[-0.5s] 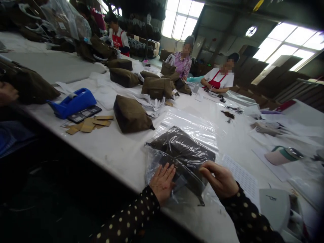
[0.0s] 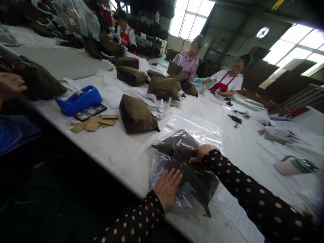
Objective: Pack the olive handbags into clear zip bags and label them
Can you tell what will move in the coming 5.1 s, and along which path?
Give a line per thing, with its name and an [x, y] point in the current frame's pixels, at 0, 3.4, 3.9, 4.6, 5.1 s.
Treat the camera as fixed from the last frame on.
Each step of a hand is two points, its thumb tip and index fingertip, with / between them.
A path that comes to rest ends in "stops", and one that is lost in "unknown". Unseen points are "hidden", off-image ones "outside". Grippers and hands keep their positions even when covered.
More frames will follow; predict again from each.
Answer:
olive handbag with wrapped handles: [138, 115] [169, 189] [176, 192] [178, 194] [174, 197]
left hand: [180, 189]/[183, 175] [173, 143]/[171, 151] [181, 182]/[178, 138] [177, 188]/[177, 168] [163, 202]/[174, 167]

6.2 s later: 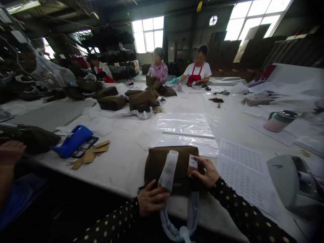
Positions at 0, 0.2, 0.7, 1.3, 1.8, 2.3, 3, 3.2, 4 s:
olive handbag with wrapped handles: [172, 170] [171, 168] [171, 165] [175, 188] [176, 187] [181, 178] [181, 174] [181, 174] [178, 157]
left hand: [160, 207]/[166, 210] [167, 203]/[174, 197] [169, 160]/[165, 146] [167, 186]/[150, 174] [168, 188]/[162, 181] [176, 172]/[175, 157] [177, 168]/[176, 155] [175, 167]/[174, 154] [156, 129]/[156, 128]
right hand: [194, 172]/[195, 159] [190, 166]/[188, 154] [170, 147]/[172, 141] [177, 166]/[181, 160] [178, 165]/[181, 158] [182, 162]/[185, 153] [179, 156]/[179, 147] [178, 157]/[179, 151] [175, 160]/[174, 149]

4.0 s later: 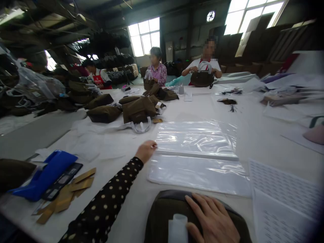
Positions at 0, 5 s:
olive handbag with wrapped handles: [195, 219] outside
clear zip bag: [195, 140] [196, 164]
left hand: [156, 151]/[156, 149] outside
right hand: [189, 227]/[186, 198] [259, 226]/[227, 202]

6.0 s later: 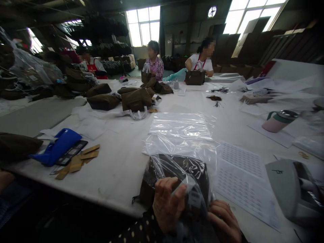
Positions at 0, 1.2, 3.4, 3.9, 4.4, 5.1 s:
olive handbag with wrapped handles: [177, 184] [180, 190] [185, 190] [188, 205] [181, 188] [178, 172]
clear zip bag: [180, 175] [179, 188] [185, 184] [189, 182] [184, 158] [181, 150]
left hand: [178, 194]/[183, 188] [138, 199]/[138, 201] [113, 179]/[114, 169] [110, 150]/[121, 142] [91, 126]/[106, 123] [120, 116]/[124, 117]
right hand: [215, 221]/[209, 218] outside/[157, 231] unknown

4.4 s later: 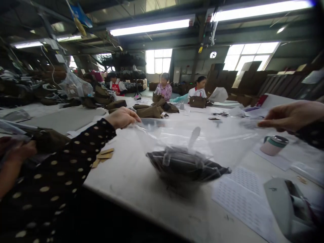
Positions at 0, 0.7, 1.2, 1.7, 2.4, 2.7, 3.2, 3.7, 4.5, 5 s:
olive handbag with wrapped handles: [186, 169] [184, 162] [188, 161] [185, 154] [184, 158] [183, 155] [183, 146] [182, 161] stops
clear zip bag: [188, 152] [186, 149] [188, 150] [184, 143] [184, 151] [183, 149] [186, 157] [183, 166] stops
left hand: [136, 125]/[141, 124] [151, 121]/[152, 122] [155, 115]/[155, 114] [143, 112]/[143, 113] [156, 126]/[157, 123] [158, 120]/[156, 122] [149, 151]/[149, 148] [150, 185]/[159, 182] [235, 199]/[236, 199] [239, 187]/[233, 178]
right hand: [255, 127]/[266, 123] [207, 155]/[202, 136] [199, 150]/[201, 149] [248, 110]/[251, 123] [230, 137]/[226, 135] [219, 128]/[224, 131] [231, 168]/[228, 164] [229, 217]/[222, 196] [274, 230]/[277, 224] [274, 236]/[272, 228]

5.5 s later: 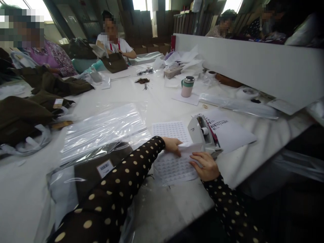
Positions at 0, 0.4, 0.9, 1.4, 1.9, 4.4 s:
olive handbag with wrapped handles: [91, 179] [91, 179] [91, 179] [91, 179] [91, 179] outside
clear zip bag: [94, 192] [94, 192] [94, 192] [94, 192] [94, 192] outside
small white label sticker: hidden hidden [181, 159] [186, 155] [59, 196] hidden
left hand: [180, 157]/[184, 153] [181, 158]/[187, 153] [179, 159]/[186, 153] [173, 150]/[174, 137] outside/[38, 233] unknown
right hand: [192, 161]/[191, 158] [186, 159]/[185, 154] [183, 160]/[182, 159] [186, 157]/[187, 159] [45, 202]/[75, 191] [121, 156]/[134, 152]

